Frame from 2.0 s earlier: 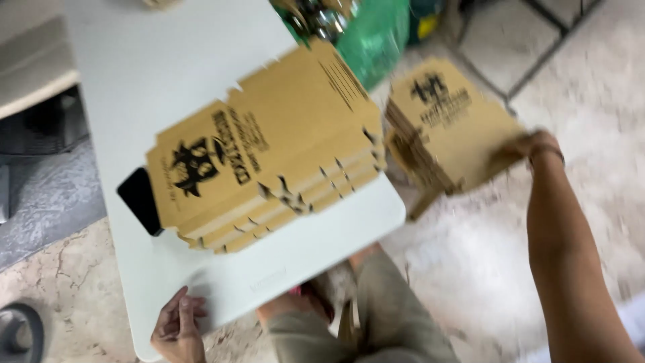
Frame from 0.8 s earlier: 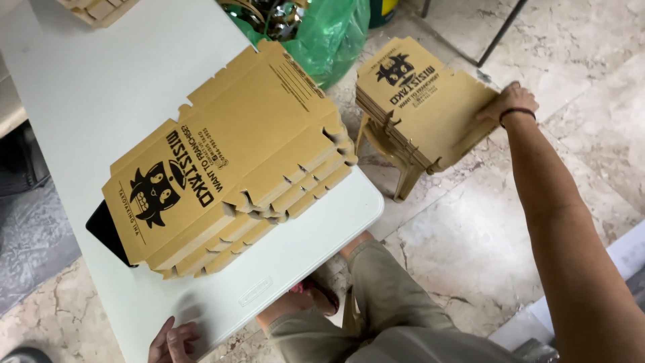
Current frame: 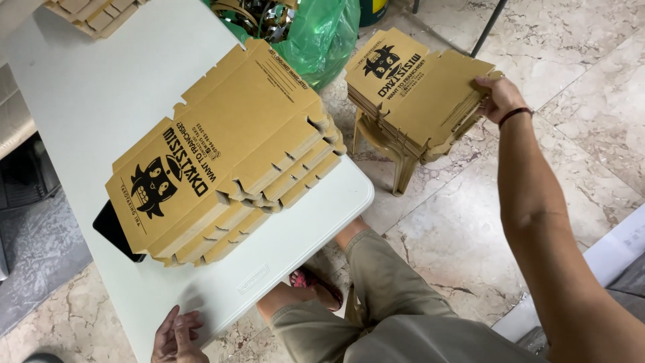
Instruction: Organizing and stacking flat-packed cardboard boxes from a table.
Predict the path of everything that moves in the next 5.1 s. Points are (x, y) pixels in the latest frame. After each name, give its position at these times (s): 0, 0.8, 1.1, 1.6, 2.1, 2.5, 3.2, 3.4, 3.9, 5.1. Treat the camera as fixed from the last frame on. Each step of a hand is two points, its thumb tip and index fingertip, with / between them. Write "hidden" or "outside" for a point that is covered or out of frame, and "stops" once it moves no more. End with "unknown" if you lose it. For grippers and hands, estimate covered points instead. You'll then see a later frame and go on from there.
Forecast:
thin bundle of flat cardboard boxes: (423, 89) (471, 60) (435, 148) (366, 316) (341, 337) (333, 339) (387, 357) (376, 357) (341, 338) outside
left hand: (176, 318)/(175, 307) (196, 315)/(193, 305) (359, 283)/(352, 259) outside outside outside outside outside outside outside
right hand: (478, 78)/(472, 81) outside unknown

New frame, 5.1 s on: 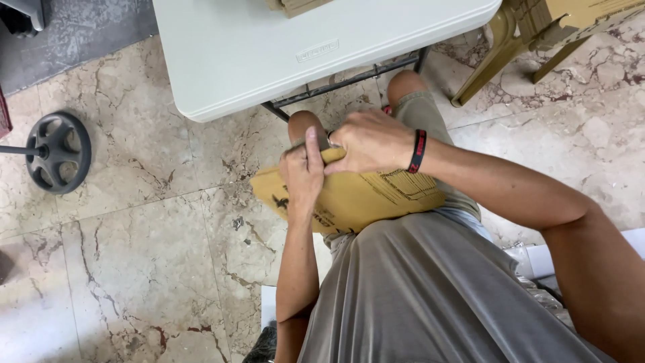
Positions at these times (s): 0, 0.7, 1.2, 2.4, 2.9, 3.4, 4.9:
thin bundle of flat cardboard boxes: (353, 194) (355, 203) (363, 194) (359, 194) (335, 191) (345, 178) (380, 155)
left hand: (312, 136)/(319, 169) (290, 162)/(312, 190) (291, 164)/(309, 192) (299, 159)/(315, 189) (302, 150)/(303, 168) (325, 161)/(311, 146) (348, 147)/(349, 138)
right hand: (330, 169)/(349, 161) (387, 203)/(393, 201) (385, 182)/(363, 166) (381, 165)/(367, 146) (365, 178)/(364, 167) (386, 228)/(389, 231) outside/(608, 12)

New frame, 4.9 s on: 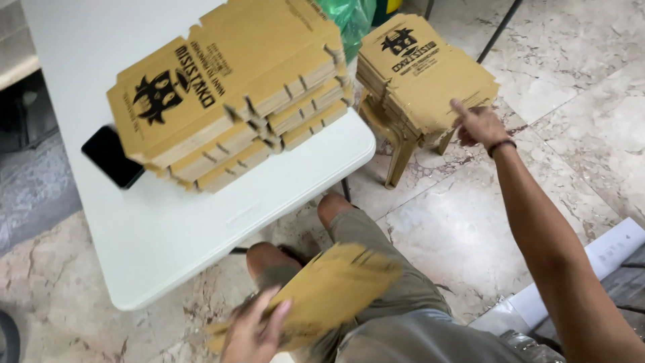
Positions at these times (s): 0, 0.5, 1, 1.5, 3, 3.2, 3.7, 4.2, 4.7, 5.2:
thin bundle of flat cardboard boxes: (317, 297) (321, 287) (318, 281) (252, 175) (219, 52) (218, 50) (217, 53) stops
left hand: (285, 300)/(284, 288) (310, 312)/(290, 278) (266, 332)/(253, 322) (165, 256)/(121, 243) (164, 163)/(118, 129) (156, 161)/(144, 147) (159, 161)/(139, 162) (163, 164)/(111, 167) (148, 179)/(127, 176) (163, 201)/(138, 163)
right hand: (453, 102)/(453, 127) (379, 244)/(377, 231) (387, 233)/(383, 225) (357, 129)/(355, 106) (339, 55)/(356, 51) (334, 61)/(372, 56) (342, 56)/(359, 60) (336, 57)/(361, 57) (344, 52)/(360, 49) (352, 83)/(367, 51)

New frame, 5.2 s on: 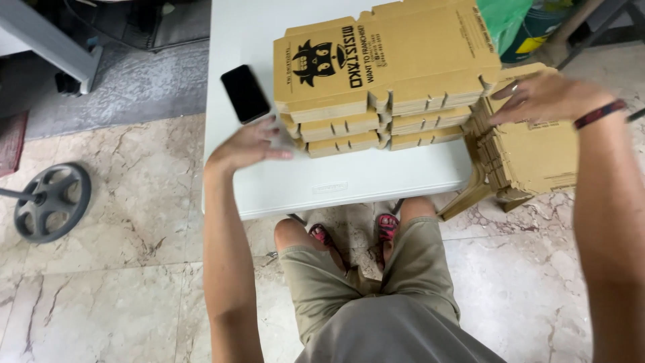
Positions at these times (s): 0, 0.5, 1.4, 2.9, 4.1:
thin bundle of flat cardboard boxes: (385, 57) (384, 56) (383, 8) outside hidden
tall staggered stack of flat cardboard boxes: (385, 81) (383, 76) (383, 21) outside hidden
black smartphone: (245, 94) (245, 94) (245, 94) (245, 94) (180, 49)
left hand: (294, 153)/(279, 115) (324, 158)/(290, 130) (326, 105)/(297, 78) outside (197, 24)/(165, 22)
right hand: (487, 119)/(509, 94) (446, 147)/(469, 121) (448, 90)/(463, 74) outside unknown

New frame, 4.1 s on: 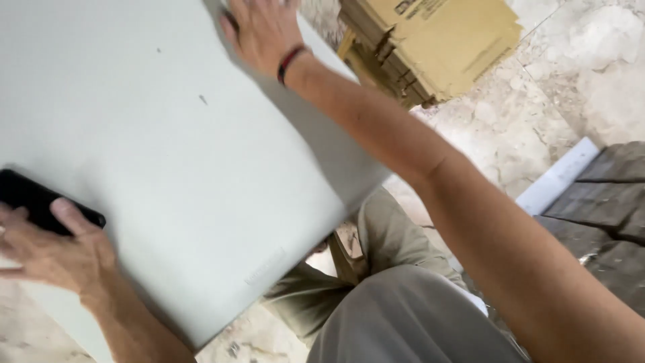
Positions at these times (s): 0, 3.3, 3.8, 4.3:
thick bundle of flat cardboard boxes: hidden (481, 88) (450, 90) (499, 78)
black smartphone: (45, 202) (255, 242) stops
left hand: (53, 198)/(1, 208) (489, 148)/(450, 133) (515, 151)/(461, 133) (500, 152)/(451, 135)

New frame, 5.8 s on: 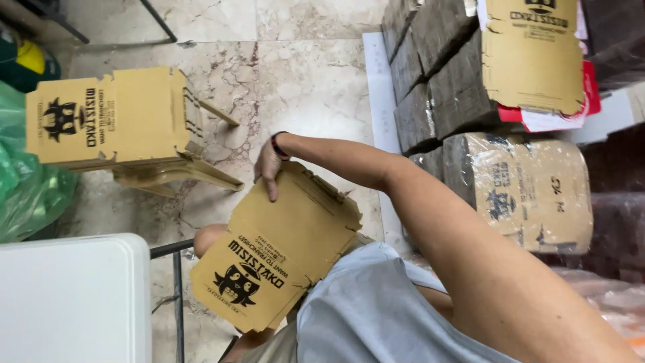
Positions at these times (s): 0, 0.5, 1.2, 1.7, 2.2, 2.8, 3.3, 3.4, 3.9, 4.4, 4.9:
thick bundle of flat cardboard boxes: (274, 247) (207, 174) (121, 152) (117, 161) (121, 165) (97, 217) (66, 222) (63, 227) (53, 218) (70, 207) (83, 227)
right hand: (271, 196)/(261, 191) (224, 140)/(217, 132) (168, 131)/(157, 124) (151, 119)/(148, 114) (155, 128)/(153, 117) (136, 177)/(123, 157) (115, 180)/(96, 154) (114, 190)/(93, 164) (95, 165)/(83, 151) (91, 148)/(79, 138) (102, 211)/(64, 186)

